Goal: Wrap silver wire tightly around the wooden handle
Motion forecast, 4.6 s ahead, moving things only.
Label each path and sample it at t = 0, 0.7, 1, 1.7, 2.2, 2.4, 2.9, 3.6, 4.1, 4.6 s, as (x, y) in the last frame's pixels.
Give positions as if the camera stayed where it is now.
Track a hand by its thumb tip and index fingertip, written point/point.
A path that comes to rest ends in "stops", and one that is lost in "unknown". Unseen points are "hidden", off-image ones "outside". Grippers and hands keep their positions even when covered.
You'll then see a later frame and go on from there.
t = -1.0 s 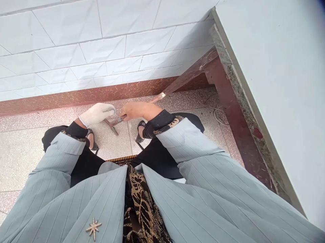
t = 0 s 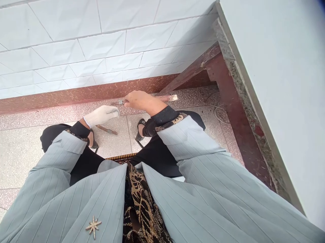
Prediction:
wooden handle with wire wrapping: (144, 101) (129, 101) (135, 92) (137, 111) (133, 91) (144, 98) (134, 111) (144, 99) (133, 111) (132, 88)
coil of silver wire: (117, 113) (115, 110) (120, 114) (113, 107) (120, 113) (118, 112) (113, 107) (119, 115) (112, 107) (120, 115)
bent wooden stick: (106, 130) (104, 131) (106, 128) (104, 130) (109, 129) (111, 128) (111, 128) (114, 131) (117, 133) (115, 134)
left hand: (118, 113)/(116, 118) (115, 108)/(114, 113) (121, 115)/(120, 119) (113, 106)/(112, 110) (120, 113)/(118, 118) (118, 112)/(116, 118) (115, 108)/(111, 112) (119, 114)/(117, 120) (114, 106)/(112, 111) (121, 116)/(122, 120)
right hand: (126, 104)/(128, 104) (120, 106)/(126, 108) (124, 91)/(127, 95) (126, 120)/(130, 122) (119, 89)/(124, 94) (125, 102)/(128, 103) (125, 120)/(129, 121) (125, 105)/(128, 106) (124, 119)/(131, 117) (118, 86)/(124, 93)

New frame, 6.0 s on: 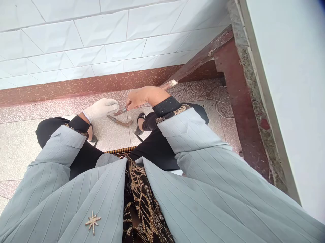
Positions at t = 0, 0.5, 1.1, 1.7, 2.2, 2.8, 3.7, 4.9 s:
wooden handle with wire wrapping: (145, 99) (130, 90) (140, 97) (127, 88) (144, 92) (131, 81) (127, 110) (130, 96)
coil of silver wire: (116, 107) (114, 101) (112, 102) (114, 102) (117, 106) (118, 108) hidden (111, 116)
bent wooden stick: (120, 122) (120, 121) (118, 116) (119, 116) (117, 110) (109, 114) hidden (101, 137)
left hand: (117, 107)/(116, 112) (115, 101)/(115, 106) (114, 101)/(112, 108) (115, 97)/(115, 105) (117, 107)/(114, 112) (119, 110)/(119, 114) unknown
right hand: (129, 109)/(132, 108) (118, 94)/(125, 96) (126, 106)/(128, 107) (113, 90)/(121, 94) (124, 99)/(127, 101) (119, 82)/(126, 88) (116, 112)/(123, 115) (118, 98)/(125, 103)

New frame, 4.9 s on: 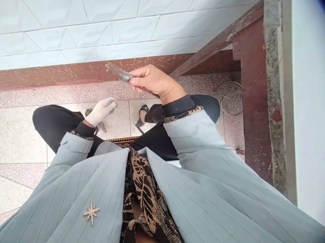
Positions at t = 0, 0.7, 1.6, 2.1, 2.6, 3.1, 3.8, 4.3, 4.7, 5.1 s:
wooden handle with wire wrapping: (136, 82) (139, 105) (142, 70) (141, 104) (132, 93) (143, 97) (131, 85) (145, 91) (135, 101) (139, 72)
coil of silver wire: (114, 104) (110, 100) (120, 108) (106, 96) (109, 100) (112, 103) (115, 103) (117, 107) (113, 102) (119, 108)
bent wooden stick: (103, 126) (107, 122) (112, 119) (107, 116) (106, 119) (106, 122) (106, 122) (107, 122) (108, 118) (114, 118)
left hand: (114, 103)/(116, 108) (110, 100)/(111, 105) (120, 109)/(120, 114) (105, 95)/(109, 100) unknown
right hand: (123, 84)/(130, 90) (128, 115)/(131, 116) (130, 60)/(128, 74) (129, 114)/(130, 116) (121, 96)/(127, 99) (129, 106)/(132, 108) (118, 87)/(126, 89) (126, 93)/(129, 96) (125, 106)/(132, 108) (130, 65)/(135, 73)

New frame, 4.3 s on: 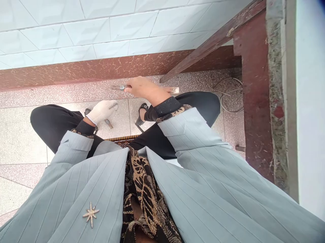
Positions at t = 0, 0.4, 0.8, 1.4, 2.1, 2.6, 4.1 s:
wooden handle with wire wrapping: (144, 88) (134, 99) (138, 69) (148, 94) (135, 78) (146, 94) (132, 98)
coil of silver wire: (116, 105) (112, 101) (118, 107) (112, 100) (119, 106) (116, 104) (108, 96)
bent wooden stick: (107, 121) (107, 117) (113, 116) (108, 124) (109, 121) (109, 120) (116, 123)
left hand: (115, 107)/(114, 111) (112, 102)/(111, 106) (119, 108)/(119, 113) (110, 99)/(110, 106) (120, 105)/(119, 112) (116, 105)/(114, 110) (110, 95)/(109, 101)
right hand: (124, 91)/(128, 94) (124, 104)/(131, 106) (128, 62)/(134, 71) (129, 105)/(132, 105) (122, 76)/(128, 82) (129, 105)/(131, 106) (124, 103)/(128, 105)

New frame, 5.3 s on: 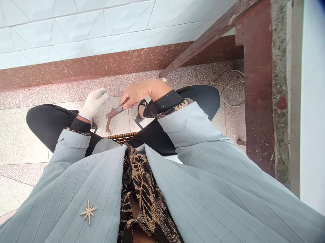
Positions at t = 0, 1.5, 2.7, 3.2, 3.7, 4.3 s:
wooden handle with wire wrapping: (136, 99) (129, 74) (134, 63) (145, 91) (129, 83) (141, 96)
coil of silver wire: (107, 95) (111, 98) (110, 99) (106, 94) (109, 96) (112, 101)
bent wooden stick: (109, 121) (125, 115) (119, 116) (116, 112) stops
left hand: (107, 95)/(108, 100) (111, 97)/(112, 102) (112, 99)/(115, 105) (104, 95)/(106, 100) (110, 96)/(109, 101) (112, 102)/(111, 107)
right hand: (124, 108)/(126, 109) (116, 73)/(122, 79) (124, 54)/(128, 63) (128, 104)/(129, 105) (116, 87)/(117, 91) (127, 108)/(131, 109)

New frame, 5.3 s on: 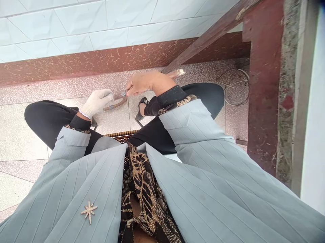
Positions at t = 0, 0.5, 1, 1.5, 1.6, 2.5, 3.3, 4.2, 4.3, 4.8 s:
wooden handle with wire wrapping: (147, 86) (135, 96) (128, 74) (133, 91) (131, 90) (141, 93) (144, 73) (137, 75) (146, 81) (134, 95)
coil of silver wire: (111, 97) (110, 96) (113, 96) (109, 91) (108, 91) (109, 93) (113, 101) (114, 100) (115, 102) (111, 97)
bent wooden stick: (117, 105) (115, 107) (115, 104) (110, 109) (109, 109) (108, 111) (113, 112) (108, 123) stops
left hand: (111, 98)/(110, 103) (110, 97)/(110, 101) (114, 95)/(115, 101) (110, 92)/(108, 97) (111, 92)/(109, 96) (109, 93)/(108, 98) (114, 102)/(113, 107) (116, 100)/(116, 106) (116, 102)/(116, 108) (111, 96)/(110, 102)
right hand: (127, 94)/(129, 96) (125, 103)/(131, 104) (116, 71)/(121, 79) (121, 99)/(127, 101) (119, 95)/(127, 97) (125, 103)/(129, 104) (125, 74)/(127, 77) (123, 78)/(123, 81) (125, 86)/(127, 88) (124, 103)/(127, 105)

